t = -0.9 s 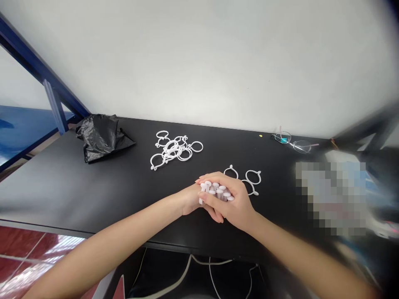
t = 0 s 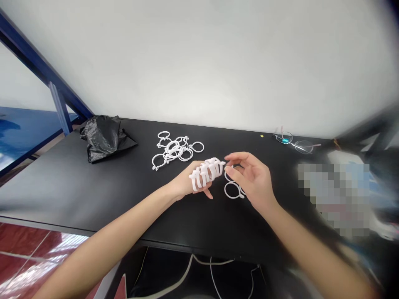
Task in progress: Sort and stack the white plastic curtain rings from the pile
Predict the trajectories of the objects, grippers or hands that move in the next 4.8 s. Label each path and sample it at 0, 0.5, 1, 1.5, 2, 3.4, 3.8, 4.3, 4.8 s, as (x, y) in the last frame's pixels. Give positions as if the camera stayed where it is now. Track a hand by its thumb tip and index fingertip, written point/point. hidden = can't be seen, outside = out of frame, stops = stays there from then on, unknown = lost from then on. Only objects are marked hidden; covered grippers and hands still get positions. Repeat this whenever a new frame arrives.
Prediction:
bunch of white curtain rings: (206, 174) (210, 179) (213, 181) (212, 181) (218, 181) (210, 181) (208, 181) (213, 182) (215, 179)
left hand: (219, 181)/(219, 179) (227, 190)/(226, 175) (228, 192)/(230, 174) (224, 185)/(226, 174) (214, 185)/(223, 178) (212, 183)/(214, 182) (217, 184)/(208, 185) (215, 189)/(224, 173) (204, 180)/(203, 189)
right hand: (226, 169)/(228, 160) (212, 185)/(214, 184) (201, 201)/(207, 194) (199, 209)/(203, 186) (208, 200)/(208, 194) (214, 179)/(212, 193) (214, 184)/(210, 200) (205, 192)/(206, 195) (210, 183)/(213, 198)

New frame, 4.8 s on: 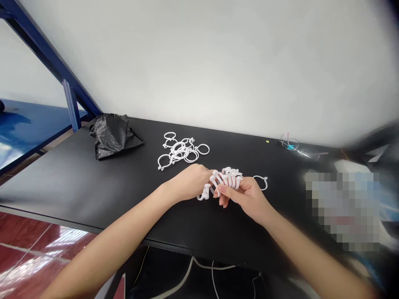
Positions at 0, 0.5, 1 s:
left hand: (210, 183)/(209, 192) (215, 187)/(210, 195) (222, 184)/(226, 171)
right hand: (218, 186)/(220, 201) (221, 186)/(221, 207) (207, 197)/(212, 191)

